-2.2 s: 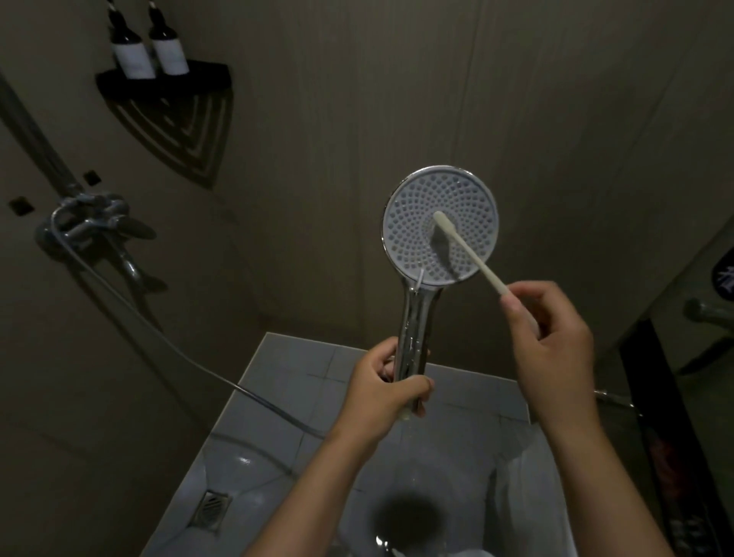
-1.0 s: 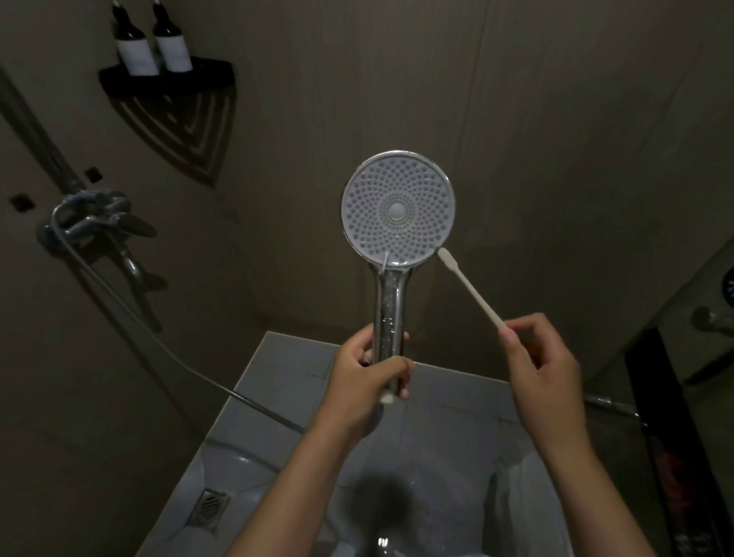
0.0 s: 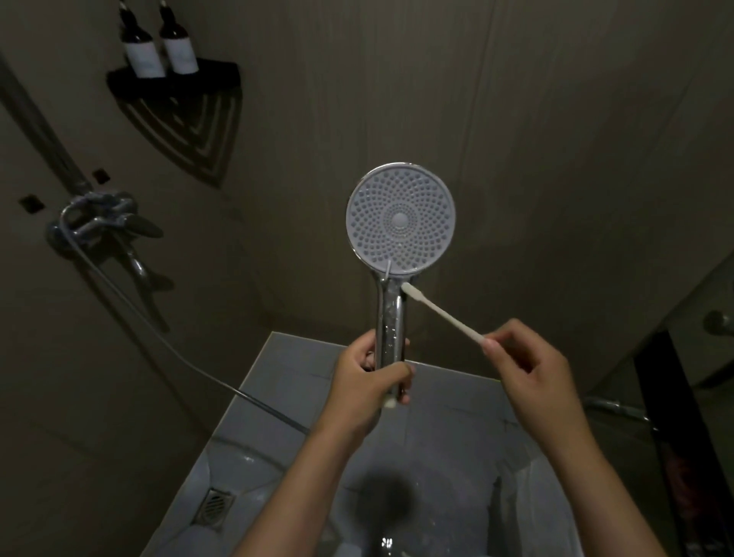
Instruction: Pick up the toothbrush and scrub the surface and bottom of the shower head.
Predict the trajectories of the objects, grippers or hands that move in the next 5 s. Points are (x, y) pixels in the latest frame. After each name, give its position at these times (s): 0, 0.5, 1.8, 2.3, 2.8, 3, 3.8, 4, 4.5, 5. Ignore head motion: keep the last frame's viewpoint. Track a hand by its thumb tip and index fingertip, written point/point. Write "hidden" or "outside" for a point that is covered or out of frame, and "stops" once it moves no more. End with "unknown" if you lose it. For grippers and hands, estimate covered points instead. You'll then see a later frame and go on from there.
chrome handheld shower head: (396, 266) (390, 271) (431, 281) (442, 283) (444, 292) (445, 296) (446, 288) (439, 288) (429, 284) (426, 287)
white toothbrush: (455, 323) (443, 317) (440, 292) (450, 282) (457, 279) (526, 235) (521, 272) (481, 297) (479, 305) (481, 308)
metal shower hose: (189, 364) (174, 387) (171, 386) (186, 367) (180, 377) (179, 378) (183, 372) (177, 378) (183, 370) (184, 373)
left hand: (413, 374)/(410, 346) (407, 380)/(401, 353) (431, 395)/(429, 363) (437, 397)/(434, 369) (436, 398)/(434, 370) (435, 400)/(434, 369) (436, 396)/(435, 367) (432, 395)/(433, 364) (427, 392)/(422, 366) (423, 390)/(418, 365)
right hand: (481, 341)/(482, 357) (468, 333)/(471, 350) (460, 311)/(463, 329) (471, 301)/(474, 322) (477, 296)/(478, 313) (545, 260)/(539, 272) (540, 299)/(534, 313) (502, 314)/(499, 330) (497, 325)/(499, 341) (499, 327)/(500, 343)

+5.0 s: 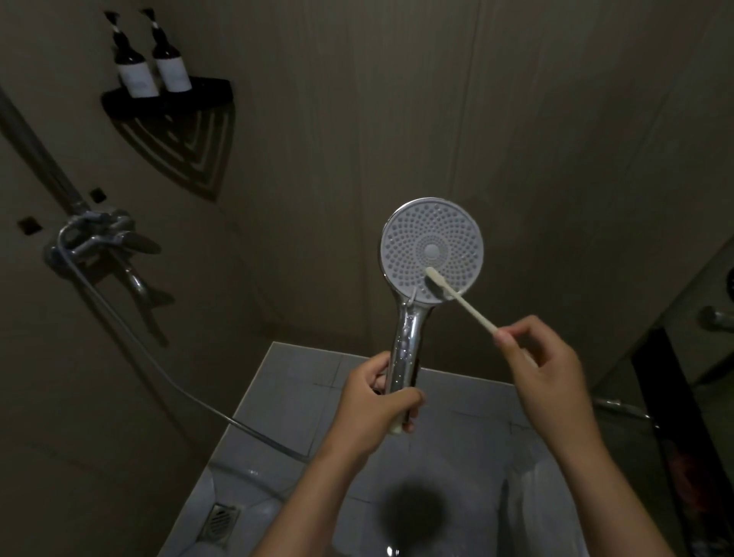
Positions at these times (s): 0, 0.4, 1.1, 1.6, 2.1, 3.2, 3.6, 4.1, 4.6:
chrome handheld shower head: (421, 295) (443, 305) (438, 297) (432, 291) (424, 296) (410, 290) (365, 301) (363, 308) (367, 314)
white toothbrush: (476, 314) (512, 243) (452, 293) (532, 261) (499, 283) (536, 292) (445, 412) (427, 399) (417, 403)
left hand: (421, 398)/(417, 373) (435, 407)/(431, 381) (435, 404)/(433, 378) (426, 401)/(427, 374) (419, 398)/(419, 371) (420, 384)/(416, 366) (394, 372)/(389, 364) (392, 370)/(387, 371) (400, 372)/(393, 376)
right hand: (495, 332)/(496, 348) (533, 267)/(532, 283) (472, 311)/(476, 328) (550, 290)/(544, 306) (518, 304)/(517, 319) (555, 320)/(545, 335) (474, 409)/(473, 426) (450, 404)/(450, 413) (440, 408)/(440, 414)

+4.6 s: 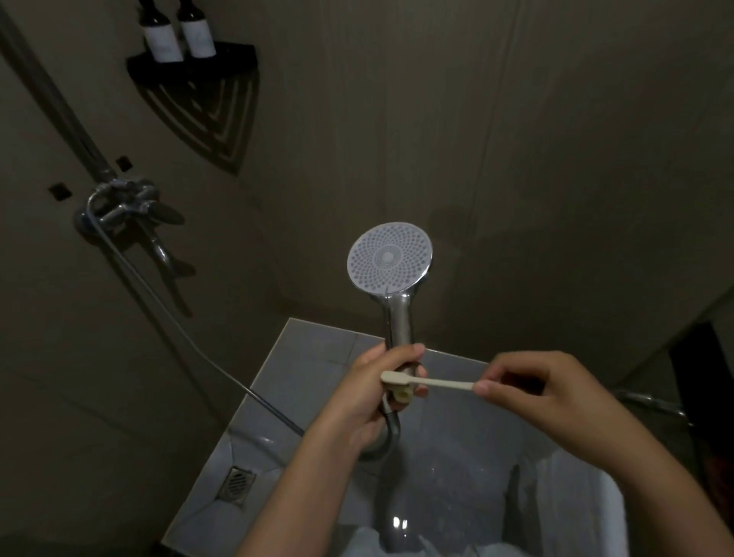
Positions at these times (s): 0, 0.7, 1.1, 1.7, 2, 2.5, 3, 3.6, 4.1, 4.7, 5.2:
chrome handheld shower head: (396, 292) (360, 298) (334, 305) (334, 310) (332, 323) (337, 325) (355, 311) (345, 317) (345, 324) (341, 324) (337, 317)
white toothbrush: (447, 384) (443, 372) (420, 361) (428, 357) (440, 356) (455, 341) (460, 337) (440, 340) (439, 354) (434, 345) (439, 346)
left hand: (428, 352)/(421, 355) (402, 327)/(407, 328) (377, 313)/(379, 324) (362, 300)/(373, 305) (370, 298)/(377, 303) (365, 289)/(384, 299) (373, 293)/(397, 312) (372, 291)/(393, 311) (375, 298)/(396, 319) (371, 297)/(389, 317) (375, 299)/(379, 329)
right hand: (472, 390)/(471, 396) (482, 385)/(467, 392) (447, 383)/(439, 396) (444, 379)/(448, 403) (471, 374)/(460, 372) (489, 353)/(482, 353) (484, 356)/(480, 352) (466, 355)/(463, 363) (475, 370)/(460, 369) (462, 362)/(452, 366) (471, 357)/(454, 370)

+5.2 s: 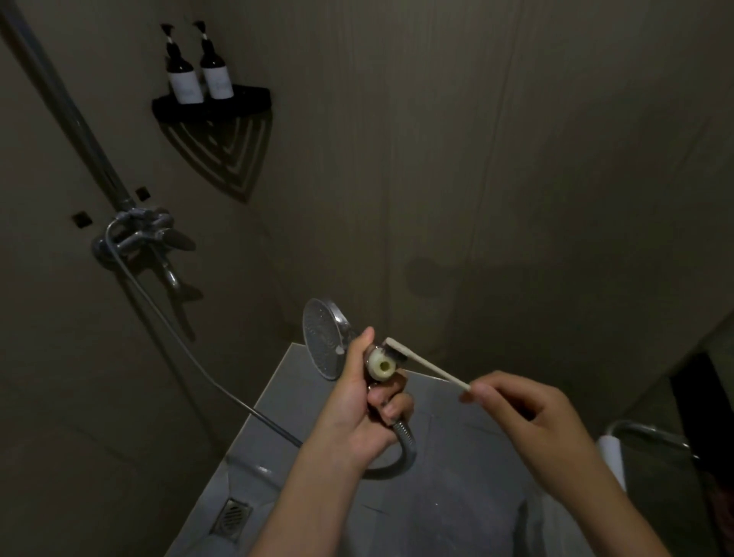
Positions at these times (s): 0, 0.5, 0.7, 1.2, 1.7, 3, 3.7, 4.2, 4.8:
chrome handheld shower head: (343, 343) (361, 316) (356, 311) (361, 312) (392, 279) (328, 263) (282, 269) (287, 257) (293, 232)
white toothbrush: (440, 372) (434, 400) (452, 397) (479, 369) (487, 325) (392, 298) (329, 284) (315, 267) (313, 239)
metal shower hose: (220, 388) (209, 394) (205, 396) (218, 382) (204, 381) (168, 370) (154, 348) (156, 338) (210, 291)
left hand: (379, 326)/(383, 356) (414, 362)/(401, 374) (408, 361)/(387, 375) (413, 361)/(401, 370) (421, 378)/(403, 365) (374, 346)/(373, 326) (322, 340)/(316, 321) (315, 317)/(316, 303) (239, 244)/(247, 247)
right hand: (471, 383)/(455, 396) (475, 410)/(454, 413) (494, 405)/(474, 412) (497, 386)/(494, 408) (504, 351)/(489, 365) (350, 316)/(344, 319) (297, 304)/(266, 317) (288, 286)/(274, 293) (298, 253)/(290, 263)

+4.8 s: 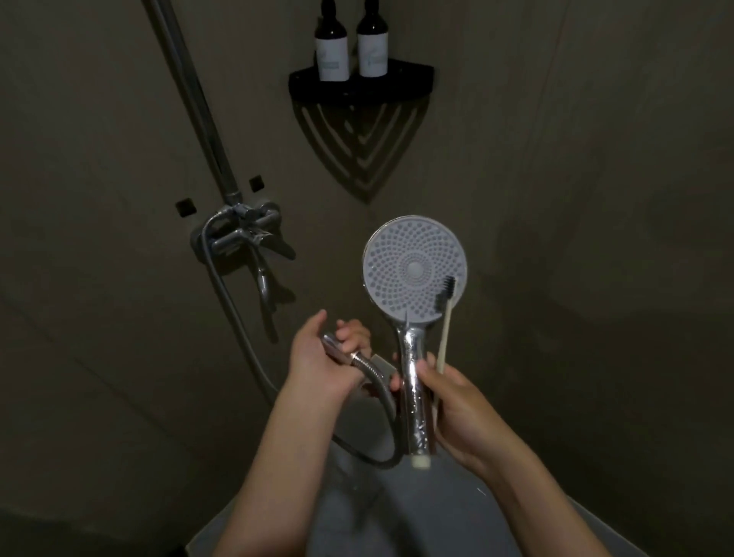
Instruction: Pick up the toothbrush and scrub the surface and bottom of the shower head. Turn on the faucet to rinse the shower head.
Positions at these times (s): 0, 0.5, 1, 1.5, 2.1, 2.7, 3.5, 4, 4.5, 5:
chrome handheld shower head: (413, 318) (392, 299) (333, 297) (305, 306) (296, 295) (295, 295) (295, 296) (298, 297) (306, 310) (297, 321)
white toothbrush: (444, 340) (416, 306) (347, 300) (316, 307) (307, 295) (306, 296) (305, 297) (309, 298) (317, 311) (307, 322)
metal shower hose: (268, 384) (282, 358) (234, 324) (228, 318) (219, 315) (218, 311) (215, 313) (220, 315) (224, 326) (227, 334)
left hand: (330, 308)/(338, 323) (336, 290)/(339, 301) (297, 291)/(289, 289) (282, 286)/(291, 288) (283, 249)/(285, 251) (269, 234)/(272, 244) (269, 235)/(273, 248) (268, 235)/(275, 249) (280, 269)/(287, 271) (283, 326)/(283, 319)
right hand: (412, 359)/(395, 367) (393, 324)/(381, 337) (333, 313)/(318, 320) (303, 320)/(286, 324) (294, 304)/(276, 308) (293, 306)/(275, 310) (292, 307)/(275, 310) (295, 309)/(279, 314) (301, 322)/(289, 329) (293, 330)/(278, 339)

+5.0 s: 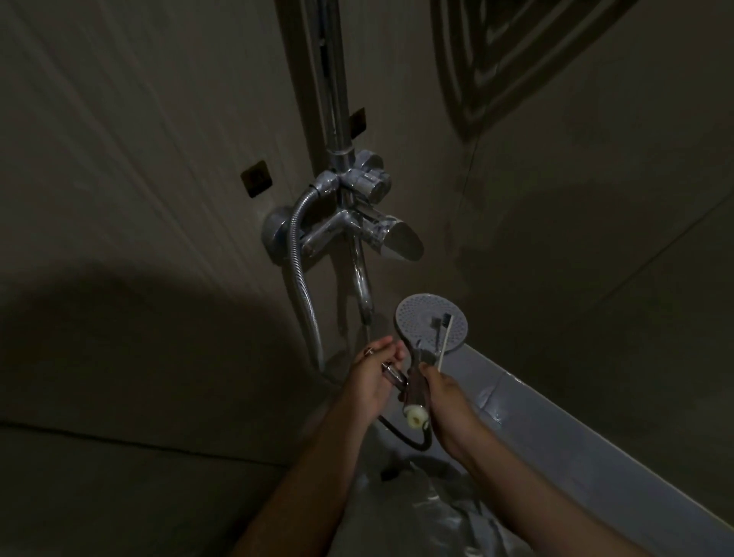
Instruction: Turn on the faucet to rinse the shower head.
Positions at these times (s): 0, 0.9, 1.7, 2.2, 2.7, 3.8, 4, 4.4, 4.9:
chrome handheld shower head: (425, 350) (407, 356) (376, 351) (377, 344) (380, 354) (377, 368) (374, 355) (391, 350) (381, 374)
white toothbrush: (443, 353) (421, 357) (389, 354) (389, 348) (389, 358) (401, 375) (405, 363) (420, 360) (410, 381)
left hand: (396, 351)/(395, 341) (374, 355)/(388, 358) (382, 364)/(379, 360) (378, 349)/(389, 365) (384, 367)/(400, 375) (383, 382)/(398, 387) (382, 368)/(399, 374) (396, 362)/(412, 369) (387, 386)/(403, 390)
right hand: (420, 363)/(402, 378) (403, 370)/(384, 387) (380, 366)/(363, 381) (378, 355)/(366, 371) (386, 367)/(374, 386) (399, 390)/(384, 403) (402, 377)/(387, 392) (415, 372)/(398, 386) (405, 395)/(389, 408)

